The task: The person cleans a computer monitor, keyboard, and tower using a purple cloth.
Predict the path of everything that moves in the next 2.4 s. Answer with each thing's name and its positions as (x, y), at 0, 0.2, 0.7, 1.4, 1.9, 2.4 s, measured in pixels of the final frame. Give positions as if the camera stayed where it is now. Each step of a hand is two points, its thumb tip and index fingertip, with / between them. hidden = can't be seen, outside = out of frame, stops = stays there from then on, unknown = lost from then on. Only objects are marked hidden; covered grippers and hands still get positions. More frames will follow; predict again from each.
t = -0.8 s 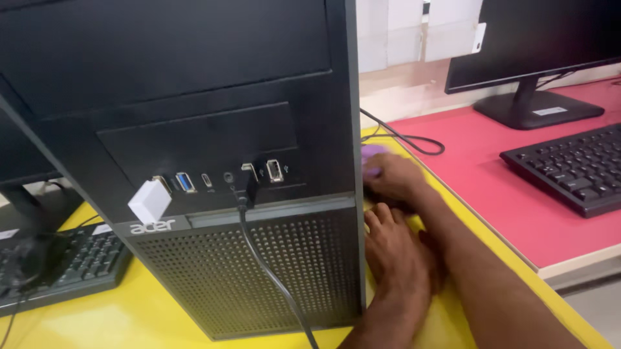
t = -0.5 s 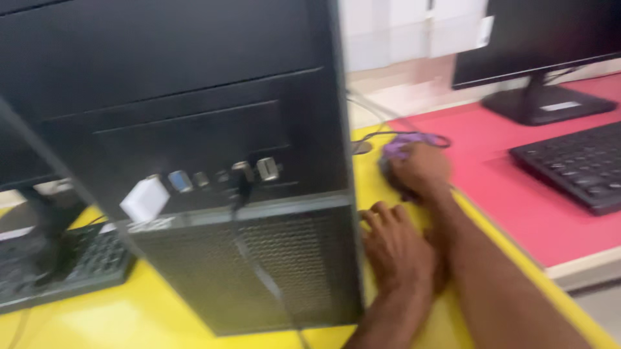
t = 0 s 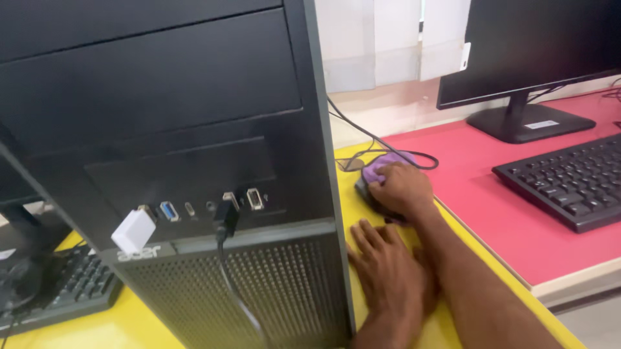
purple and grey cleaning cloth: (379, 173) (377, 165) (368, 160) (363, 150) (353, 153) (341, 173)
left hand: (414, 248)/(380, 229) (417, 246)/(373, 224) (399, 228)/(370, 212) (407, 197)/(384, 180) (393, 200)/(368, 179) (391, 213)/(381, 208)
right hand: (370, 182)/(375, 171) (368, 172)/(374, 163) (356, 159)/(365, 154) (353, 152)/(362, 152) (339, 159)/(344, 154) (343, 181)/(343, 180)

